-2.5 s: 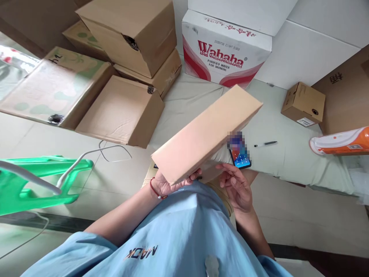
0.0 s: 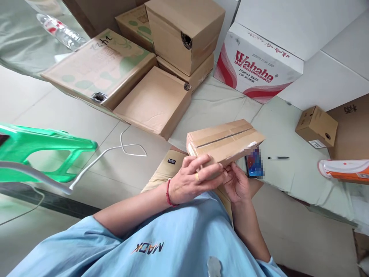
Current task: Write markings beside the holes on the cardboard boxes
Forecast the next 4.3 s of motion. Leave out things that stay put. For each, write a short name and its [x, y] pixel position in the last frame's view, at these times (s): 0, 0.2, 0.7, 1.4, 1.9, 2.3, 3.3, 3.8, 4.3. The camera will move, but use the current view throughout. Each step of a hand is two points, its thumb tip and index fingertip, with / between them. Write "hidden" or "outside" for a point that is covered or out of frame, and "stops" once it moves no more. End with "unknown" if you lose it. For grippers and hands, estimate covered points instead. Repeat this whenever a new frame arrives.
narrow taped cardboard box: [225, 144] [217, 149] [217, 143] [214, 147] [212, 148] stops
pen with black grip: [278, 158] [278, 158] [278, 158] [307, 169] [267, 153] [269, 163] [265, 164] [271, 166] [273, 166]
left hand: [211, 180]/[224, 181] [196, 170]/[200, 151] [190, 155]/[198, 137] [227, 156]/[238, 145] [228, 157]/[240, 145] [227, 156]/[240, 148] stops

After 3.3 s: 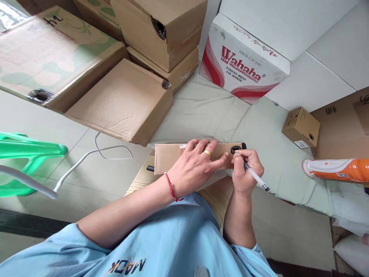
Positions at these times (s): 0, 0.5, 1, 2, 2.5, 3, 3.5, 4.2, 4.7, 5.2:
narrow taped cardboard box: [198, 158] [198, 158] [198, 158] [197, 159] [198, 158] [198, 158] [197, 159] [197, 160] [197, 159] [212, 143]
pen with black grip: [252, 172] [258, 175] [260, 175] [262, 176] [256, 174] [257, 173] [258, 174] [267, 180] [258, 179] [230, 149]
left hand: [212, 163]/[226, 155] [211, 164]/[226, 156] [210, 163]/[226, 156] [210, 164]/[226, 157] [211, 164]/[226, 156] [210, 163]/[227, 156] [210, 164]/[226, 157] [210, 165]/[226, 157] [205, 166]/[223, 149] [196, 159]/[172, 121]
right hand: [238, 154]/[235, 155] [240, 157]/[237, 160] [245, 159]/[242, 162] [248, 159]/[246, 160] [241, 154]/[239, 155] [245, 154]/[243, 155] [246, 156]/[244, 157] [257, 159]/[256, 159] [252, 170]/[255, 164] [223, 153]/[229, 138]

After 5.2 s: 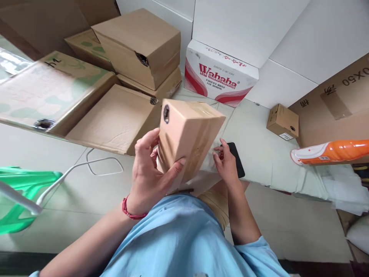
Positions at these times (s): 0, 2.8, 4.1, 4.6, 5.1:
narrow taped cardboard box: [188, 140] [284, 154] stops
wide plain cardboard box: [114, 120] [125, 140] [186, 161] [201, 166] [212, 170]
pen with black grip: [219, 148] [200, 150] stops
right hand: [213, 153]/[217, 139] [152, 158]/[157, 147] [217, 182]/[211, 180] unknown

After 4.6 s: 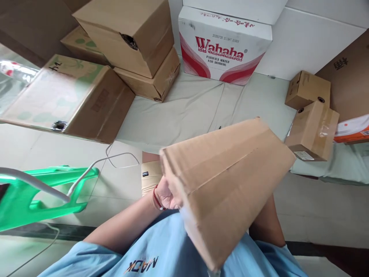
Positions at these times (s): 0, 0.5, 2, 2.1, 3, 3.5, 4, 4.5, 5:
wide plain cardboard box: [209, 153] [223, 156] [199, 150] [196, 151] [159, 137] [167, 133] [169, 130] stops
pen with black grip: [208, 137] [208, 137] [208, 137] [208, 137] [208, 137] [216, 138] [239, 145] [220, 154] [214, 156]

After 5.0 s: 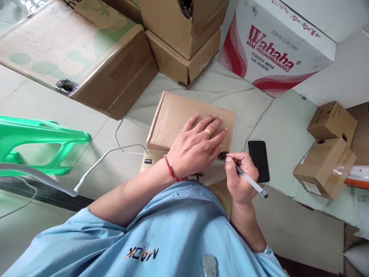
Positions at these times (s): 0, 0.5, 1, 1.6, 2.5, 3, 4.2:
right hand: [227, 157]/[225, 159] [231, 157]/[229, 160] [228, 157]/[226, 160] [229, 157]/[227, 159] [235, 159]/[232, 161] [235, 159]/[233, 160] [225, 163]/[223, 166]

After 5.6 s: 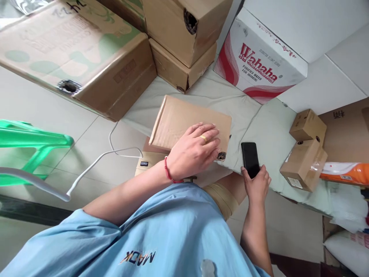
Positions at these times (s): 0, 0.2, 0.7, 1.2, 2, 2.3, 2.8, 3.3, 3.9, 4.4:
wide plain cardboard box: [191, 128] [192, 130] [198, 131] [203, 131] [200, 130] [200, 130] [201, 144] [238, 157] [290, 171] [294, 152]
black smartphone: [250, 159] [248, 160] [248, 171] [233, 177] [256, 162] [252, 159] stops
left hand: [217, 149]/[220, 145] [196, 151]/[202, 144] [178, 160]/[184, 141] [183, 160]/[192, 142] unknown
right hand: [243, 166]/[262, 165] [239, 167]/[255, 165] [238, 179]/[254, 169] [218, 190]/[243, 175] [243, 169]/[262, 165] [242, 163]/[257, 160] [247, 175]/[246, 157] [269, 179]/[259, 165] [304, 192]/[292, 188] [311, 180]/[298, 176]

